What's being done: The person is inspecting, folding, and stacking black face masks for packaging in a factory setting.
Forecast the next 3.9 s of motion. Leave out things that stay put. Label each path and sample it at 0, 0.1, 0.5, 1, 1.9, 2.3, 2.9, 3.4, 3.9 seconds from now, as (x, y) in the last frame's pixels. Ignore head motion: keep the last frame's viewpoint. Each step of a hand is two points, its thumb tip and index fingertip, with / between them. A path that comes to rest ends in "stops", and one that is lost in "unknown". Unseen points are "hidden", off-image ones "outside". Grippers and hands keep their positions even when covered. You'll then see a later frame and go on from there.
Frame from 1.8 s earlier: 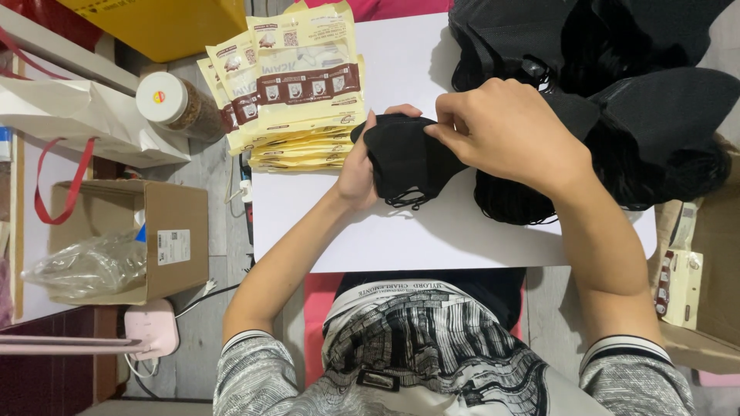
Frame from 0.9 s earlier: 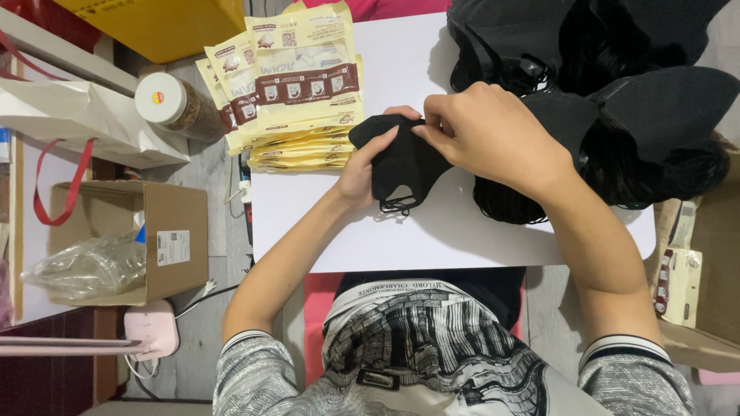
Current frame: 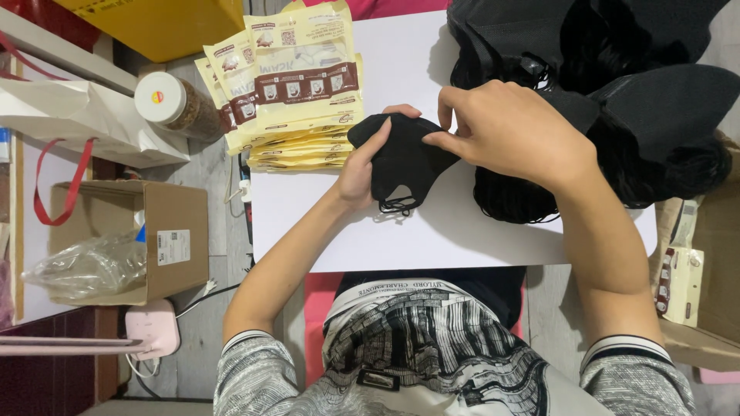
right hand: (429, 141)/(451, 126) (428, 141)/(453, 128) (430, 141)/(457, 131) (430, 141)/(458, 131) (432, 143)/(459, 133) stops

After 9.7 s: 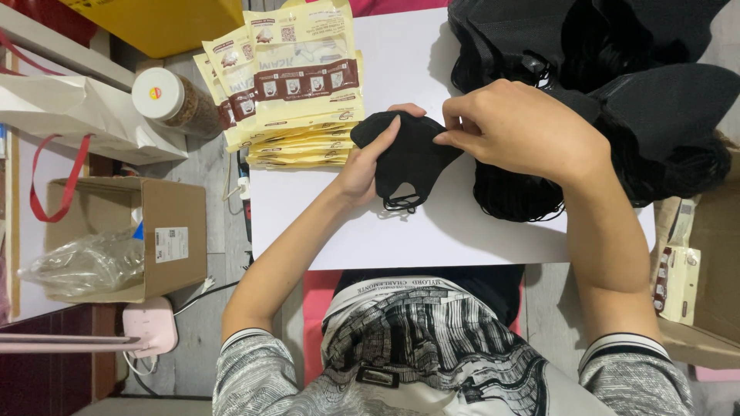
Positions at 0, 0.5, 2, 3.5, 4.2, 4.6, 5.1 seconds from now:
right hand: (442, 141)/(473, 141) (442, 142)/(477, 142) (444, 142)/(477, 143) (482, 119)/(502, 119) (521, 119)/(527, 100) (528, 125)/(529, 100) (531, 124)/(528, 96)

